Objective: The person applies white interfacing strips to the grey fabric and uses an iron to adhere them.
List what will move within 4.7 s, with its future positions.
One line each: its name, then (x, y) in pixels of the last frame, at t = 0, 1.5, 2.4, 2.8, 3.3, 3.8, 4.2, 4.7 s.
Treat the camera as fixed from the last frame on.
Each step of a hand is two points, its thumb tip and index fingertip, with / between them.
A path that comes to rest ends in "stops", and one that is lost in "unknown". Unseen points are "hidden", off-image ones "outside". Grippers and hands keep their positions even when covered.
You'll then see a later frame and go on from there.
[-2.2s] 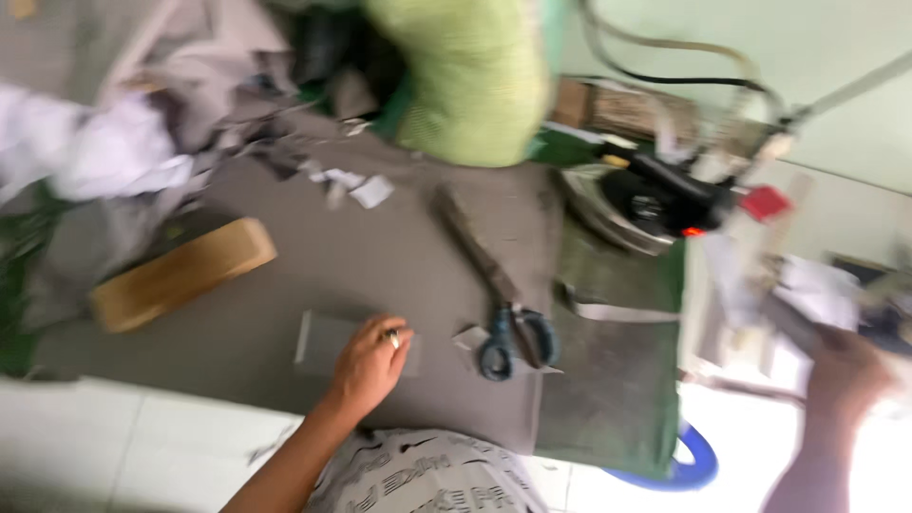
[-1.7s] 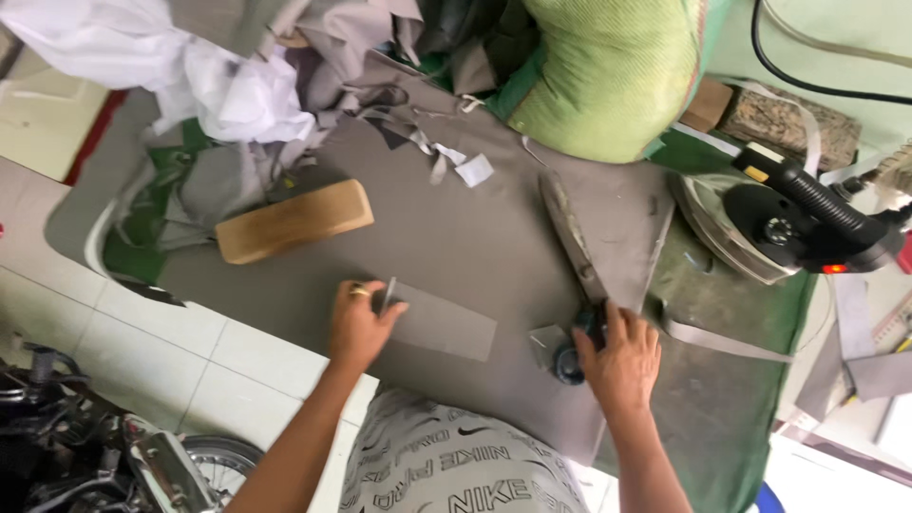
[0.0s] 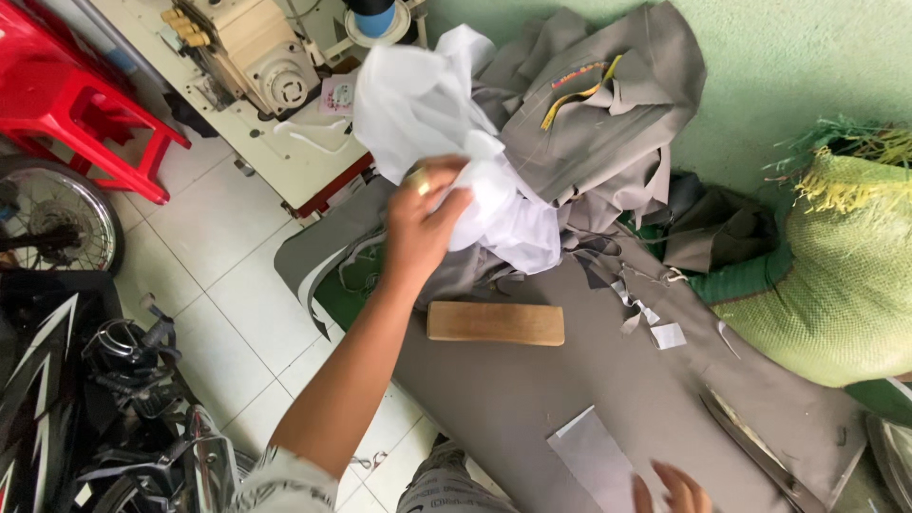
large white interfacing sheet: (453, 150) (483, 246) (658, 281) (447, 280) (448, 309) (459, 320) (462, 319) (484, 326)
grey fabric rectangle with folded end: (596, 459) (596, 459) (596, 459) (646, 481) (714, 511) outside stops
left hand: (476, 197)/(477, 185) (296, 217)/(270, 156) unknown
right hand: (615, 478)/(631, 461) (674, 497)/(667, 471) outside (608, 475)/(604, 452) outside outside outside outside

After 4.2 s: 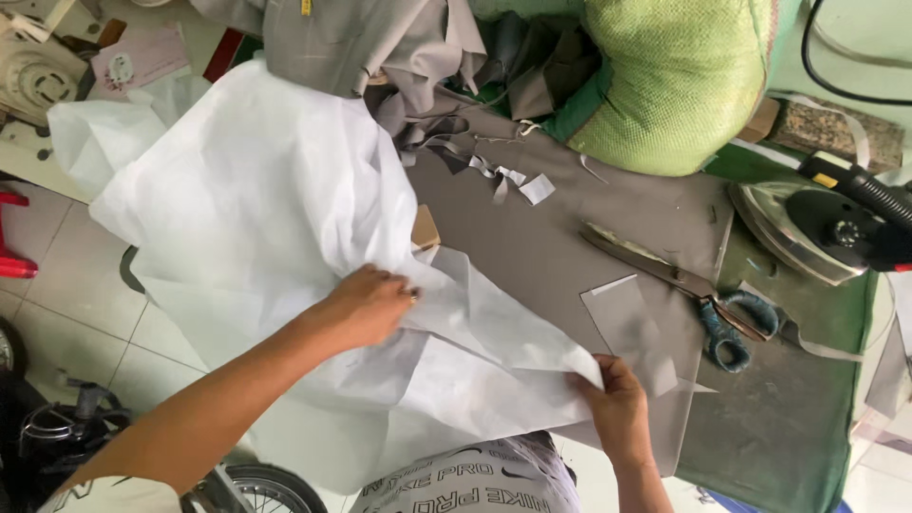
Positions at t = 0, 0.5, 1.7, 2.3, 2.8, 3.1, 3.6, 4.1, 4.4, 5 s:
large blue-handled scissors: (690, 284) (690, 284) (690, 284) (687, 285) (608, 389) (566, 446) (548, 392) (530, 338) (635, 363) (636, 248)
large white interfacing sheet: (314, 256) (327, 253) (339, 233) (333, 243) stops
left hand: (388, 311)/(409, 310) (448, 245)/(454, 251) (510, 278)/(512, 229) (531, 326)/(531, 311) (540, 408)/(531, 389) (532, 397)/(526, 398) (530, 403)/(527, 409) (527, 413)/(522, 406) (529, 356)/(525, 344) (582, 362)/(570, 315)
right hand: (573, 385)/(582, 373) (596, 400)/(608, 395) (498, 387)/(535, 334) (734, 349)/(727, 288) unknown

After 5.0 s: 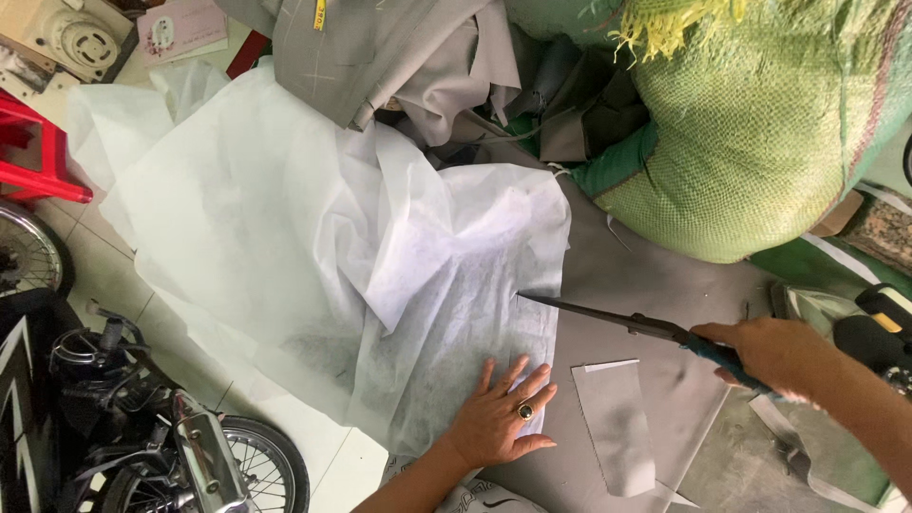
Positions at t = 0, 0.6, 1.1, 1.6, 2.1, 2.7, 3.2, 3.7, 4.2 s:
large blue-handled scissors: (653, 328) (736, 401) (741, 409) stops
large white interfacing sheet: (335, 264) (290, 221) (226, 171) (220, 199) stops
white interfacing strip: (533, 356) (533, 356) (533, 356) (533, 356) (533, 356) (572, 392) (466, 494) (468, 435) (482, 413)
grey fabric rectangle with folded end: (616, 425) (616, 425) (616, 425) (613, 433) (474, 399) (464, 395) (479, 412) stops
tapered grey fabric scrap: (651, 487) (651, 487) (651, 487) (631, 469) outside (726, 441) stops
left hand: (555, 451)/(554, 395) (151, 82)/(122, 110) (276, 74)/outside (577, 433)/(673, 427) (448, 416)/(450, 375) (453, 439)/(436, 425) (449, 422)/(489, 420) (429, 400)/(428, 395) (435, 388)/(422, 379)
right hand: (719, 377)/(695, 337) (728, 500)/(772, 446) (568, 435)/(571, 433) (589, 460)/(607, 449) (610, 503)/(609, 496) (586, 398)/(600, 399) outside (501, 469)/(505, 467) (521, 439)/(539, 463)

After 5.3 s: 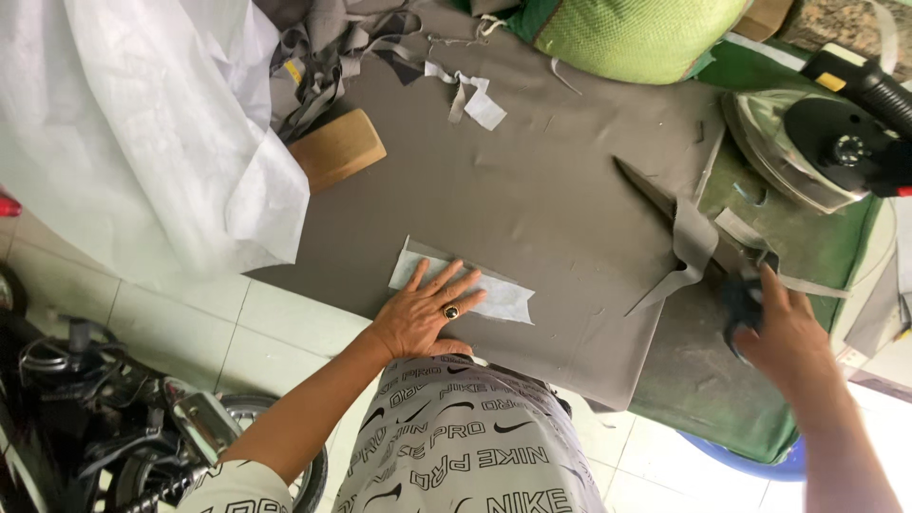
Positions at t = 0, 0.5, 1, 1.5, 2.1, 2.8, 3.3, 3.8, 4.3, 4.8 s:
large blue-handled scissors: (715, 249) (698, 451) (485, 431) (484, 432) (491, 400) (669, 299) (687, 269) stops
steam iron with black handle: (824, 143) (824, 143) (824, 143) (824, 143) (824, 143) (824, 143) (824, 143) (767, 171) (530, 318) (527, 320)
small white interfacing offcut: hidden hidden hidden hidden (532, 304) (621, 335) stops
left hand: (472, 359)/(486, 296) (470, 318)/(466, 313) (472, 307)/(465, 308) (475, 307)/(472, 305) (467, 298)/(471, 305) (475, 339)/(450, 287) (498, 348)/(476, 288) (452, 318)/(411, 271) (438, 323)/(411, 266) (422, 275)/(417, 258)
right hand: (745, 340)/(767, 271) (658, 492)/(653, 485) outside/(465, 483) (445, 509)/(464, 479) (454, 459)/(466, 445) (649, 367)/(701, 332) unknown

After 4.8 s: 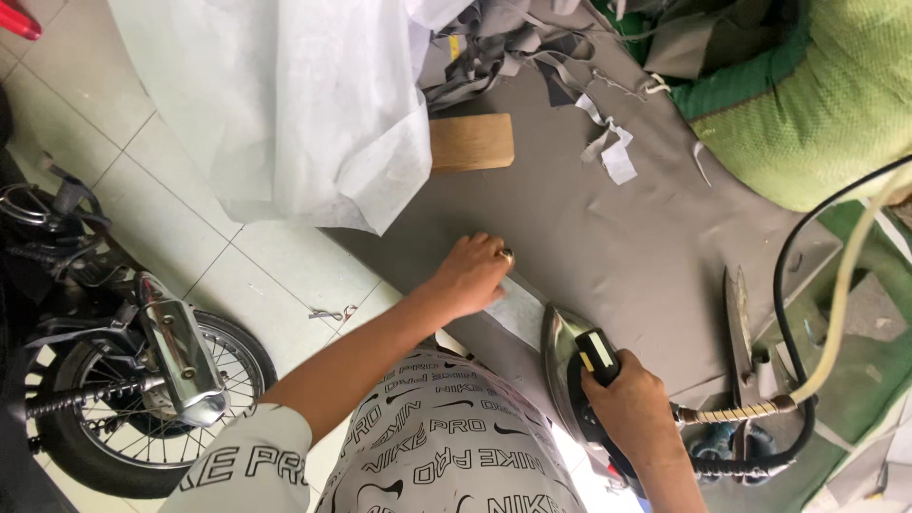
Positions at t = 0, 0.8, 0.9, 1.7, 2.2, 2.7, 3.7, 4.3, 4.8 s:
white interfacing strip: (520, 311) (533, 365) (533, 365) (529, 354) (534, 335) (519, 309) hidden hidden hidden
steam iron with black handle: (598, 385) (604, 408) (606, 408) (607, 408) (602, 406) (593, 382) (520, 311) (492, 278) (511, 319)
left hand: (502, 299)/(502, 280) (530, 328)/(524, 335) (539, 330)/(536, 328) (544, 334)/(531, 325) (526, 354)/(509, 345) (485, 292)/(490, 262) (417, 302)/(420, 287) (355, 296)/(352, 296) (463, 325)/(451, 276)
right hand: (588, 378)/(606, 386) (595, 408)/(614, 416) (595, 407)/(612, 416) (595, 406)/(612, 417) (593, 408)/(613, 415) (587, 392)/(603, 391) (502, 316)/(518, 297) (465, 272)/(486, 261) (475, 315)/(507, 302)

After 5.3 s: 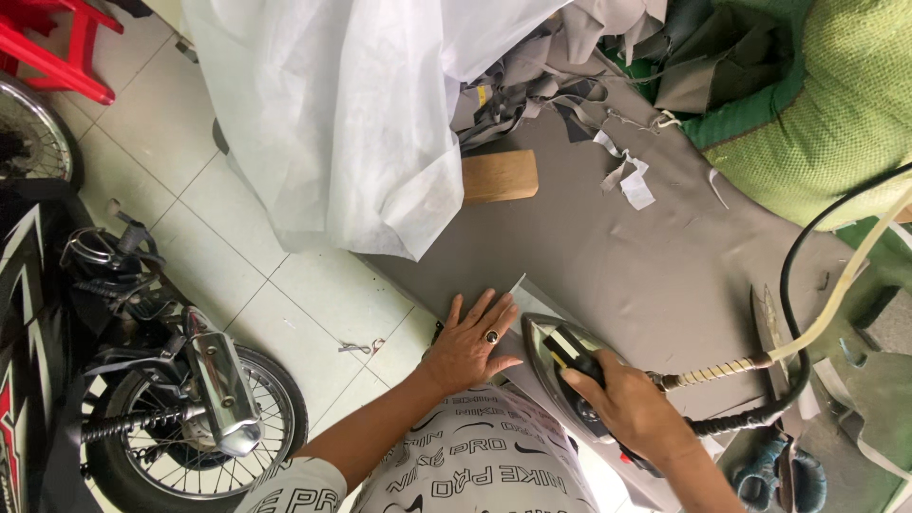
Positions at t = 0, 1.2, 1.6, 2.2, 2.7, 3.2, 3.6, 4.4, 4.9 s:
white interfacing strip: (533, 306) (533, 306) (533, 306) (533, 306) (563, 343) (551, 351) (552, 351) hidden hidden
grey fabric rectangle with folded end: (530, 313) (530, 313) (530, 313) (530, 313) (555, 359) (545, 365) (545, 362) (547, 347) (546, 349)
steam iron with black handle: (584, 382) (597, 378) (684, 389) (737, 343) (737, 343) (737, 343) (737, 343) (737, 343) (688, 399)
wooden block: (497, 175) (508, 267) (564, 341) (522, 282) (467, 177) stops
left hand: (521, 368)/(517, 315) (509, 306)/(545, 261) (571, 392)/(601, 363) (552, 316)/(570, 264) (539, 318)/(562, 308) (509, 331)/(510, 347) (513, 372)/(551, 356) (515, 380)/(553, 352) (515, 379)/(554, 351)
right hand: (569, 378)/(592, 390) (590, 354)/(608, 378) (708, 347)/(707, 384) (665, 337)/(679, 337) (583, 369)/(592, 361) (598, 389)/(580, 380) (594, 404)/(580, 377) (665, 373)/(691, 428) (678, 375)/(700, 402)

